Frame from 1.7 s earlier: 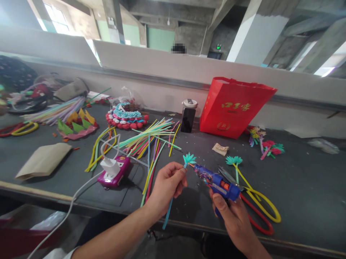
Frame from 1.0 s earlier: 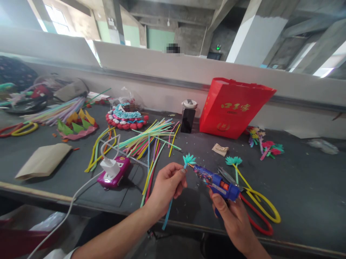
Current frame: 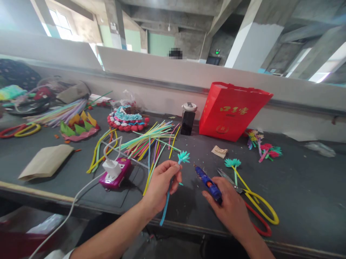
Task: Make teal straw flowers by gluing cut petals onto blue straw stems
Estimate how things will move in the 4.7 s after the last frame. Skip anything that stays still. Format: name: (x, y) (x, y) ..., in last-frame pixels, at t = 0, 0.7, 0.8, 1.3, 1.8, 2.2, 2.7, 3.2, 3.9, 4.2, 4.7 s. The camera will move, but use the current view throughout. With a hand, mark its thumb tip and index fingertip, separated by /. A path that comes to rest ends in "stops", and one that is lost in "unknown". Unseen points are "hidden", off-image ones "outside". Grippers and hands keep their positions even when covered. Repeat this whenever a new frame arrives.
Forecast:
teal straw flower with blue stem: (180, 162) (174, 159) (176, 160) (180, 164) (191, 171) (193, 173) (193, 174) (192, 174) (187, 170) stops
blue hot glue gun: (211, 186) (199, 194) stops
small teal straw petal: (181, 184) (181, 184) (181, 184) (194, 171) (201, 171) (200, 171) hidden hidden hidden hidden hidden
left hand: (181, 165)/(180, 170) (175, 164)/(174, 168) (176, 164)/(175, 168) (181, 166)/(178, 171) (194, 174)/(191, 178) (195, 175)/(193, 180) (195, 176)/(193, 180) (194, 176)/(194, 180) (189, 170)/(186, 177) (185, 169)/(186, 175) (183, 169)/(186, 178)
right hand: (206, 192)/(209, 185) (202, 185)/(200, 182) (192, 183)/(190, 182) (197, 176)/(195, 178) (211, 175)/(205, 176) (206, 174)/(199, 168) (204, 174)/(202, 170) (203, 174)/(202, 170) (203, 171)/(204, 166) (203, 172)/(201, 173) (189, 178)/(184, 180)

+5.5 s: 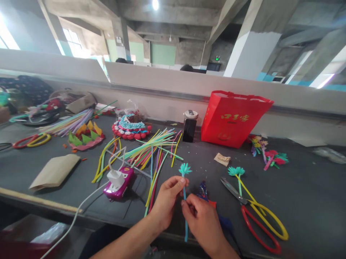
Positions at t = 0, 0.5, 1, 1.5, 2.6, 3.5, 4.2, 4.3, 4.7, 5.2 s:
teal straw flower with blue stem: (184, 177) (189, 183) (184, 179) (185, 181) (185, 187) stops
long teal straw: hidden hidden hidden hidden hidden (158, 97) (186, 196) (197, 207) (227, 175) (202, 159)
left hand: (187, 180)/(188, 185) (188, 182)/(187, 188) (182, 177)/(182, 180) (183, 177)/(182, 189) (166, 133)/(164, 130) (155, 88)/(154, 89) (186, 158)/(182, 162) (188, 162)/(184, 165) (205, 196)/(202, 203) (194, 192)/(192, 194)
right hand: (184, 202)/(187, 214) (186, 206)/(186, 217) (182, 217)/(181, 231) (185, 213)/(182, 223) (173, 219)/(178, 224) (176, 210)/(180, 222) (197, 196)/(186, 195) (192, 202)/(182, 207) (216, 181)/(206, 184) (233, 177)/(225, 174)

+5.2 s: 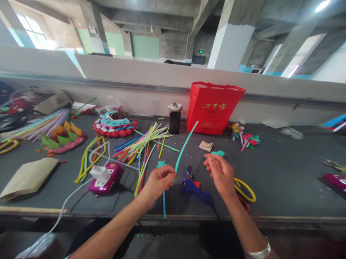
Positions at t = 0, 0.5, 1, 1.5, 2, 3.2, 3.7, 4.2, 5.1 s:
long teal straw: (183, 147) (174, 140) (194, 131) (193, 145) (192, 149) (197, 164) (193, 160) stops
scissors with red and yellow handles: (240, 193) (228, 184) (222, 185) (205, 199) (203, 199) (201, 198) (200, 193) (190, 190) (190, 190)
left hand: (177, 176)/(175, 179) (175, 170)/(172, 170) (177, 170)/(174, 168) (176, 169)/(175, 172) (175, 170)/(174, 171) (185, 181)/(182, 185) (181, 175)/(178, 178) (180, 171)/(179, 171) (180, 170)/(179, 174)
right hand: (210, 158)/(205, 158) (232, 191)/(232, 180) (220, 191)/(220, 179) (201, 203)/(197, 195) (196, 205)/(196, 196) (197, 199)/(194, 199) (195, 195)/(195, 191) (184, 197)/(191, 178) (186, 194)/(193, 178)

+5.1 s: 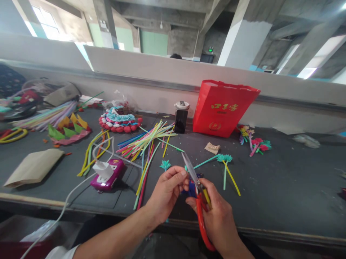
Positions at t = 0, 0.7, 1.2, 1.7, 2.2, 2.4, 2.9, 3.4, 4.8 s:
scissors with red and yellow handles: (199, 197) (209, 194) (209, 191) (213, 194) (194, 195) (194, 195) (194, 196) (197, 194) (207, 193)
short teal straw piece: (186, 168) (196, 186) (196, 185) (196, 185) (181, 166) (181, 167) (181, 167) (180, 167) hidden
left hand: (186, 172)/(185, 176) (195, 190)/(193, 197) (199, 196)/(198, 201) (195, 187)/(192, 191) (181, 172)/(180, 174) (182, 172)/(181, 174) (182, 173)/(183, 175) (181, 171)/(180, 175) (198, 195)/(195, 196)
right hand: (191, 198)/(199, 181) (198, 190)/(203, 177) (200, 187)/(203, 177) (202, 189)/(206, 178) (191, 192)/(193, 179) (192, 192)/(193, 179) (191, 192)/(192, 180) (191, 190)/(197, 179) (198, 189)/(201, 178)

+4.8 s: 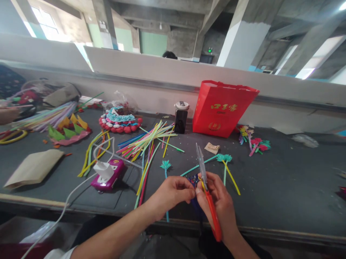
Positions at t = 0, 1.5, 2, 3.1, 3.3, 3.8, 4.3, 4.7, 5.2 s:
scissors with red and yellow handles: (207, 192) (192, 195) (191, 195) (207, 190) (209, 189) (210, 188) (205, 187) (196, 188) (196, 190)
short teal straw piece: hidden hidden hidden (185, 172) (190, 177) (187, 174) (184, 170) stops
left hand: (198, 195)/(195, 196) (180, 170)/(180, 175) (179, 170)/(180, 175) (185, 175)/(184, 181) (189, 182)/(188, 186) (197, 191)/(194, 194) (185, 174)/(184, 178) (181, 170)/(179, 173) (181, 171)/(180, 173)
right hand: (199, 188)/(201, 177) (192, 194)/(190, 181) (190, 193)/(189, 180) (196, 185)/(200, 175) (197, 186)/(204, 173) (198, 186)/(203, 174) (201, 182)/(206, 172) (197, 186)/(195, 174) (198, 189)/(194, 177)

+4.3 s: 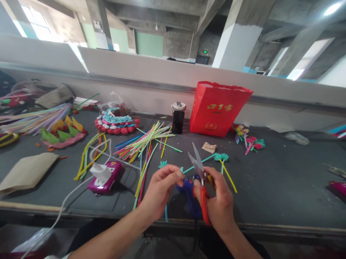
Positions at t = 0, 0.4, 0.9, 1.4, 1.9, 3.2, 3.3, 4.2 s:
scissors with red and yellow handles: (203, 186) (194, 188) (195, 189) (200, 189) (207, 188) (194, 193) (193, 193) (203, 188)
left hand: (183, 174)/(183, 178) (179, 170)/(177, 173) (179, 171)/(178, 173) (183, 176)/(182, 179) (190, 193)/(190, 193) (181, 174)/(181, 175) stops
right hand: (199, 182)/(203, 171) (195, 186)/(193, 174) (196, 188)/(192, 176) (194, 185)/(197, 174) (193, 188)/(198, 174) (193, 191)/(191, 178) (193, 191)/(191, 178) (196, 184)/(199, 174)

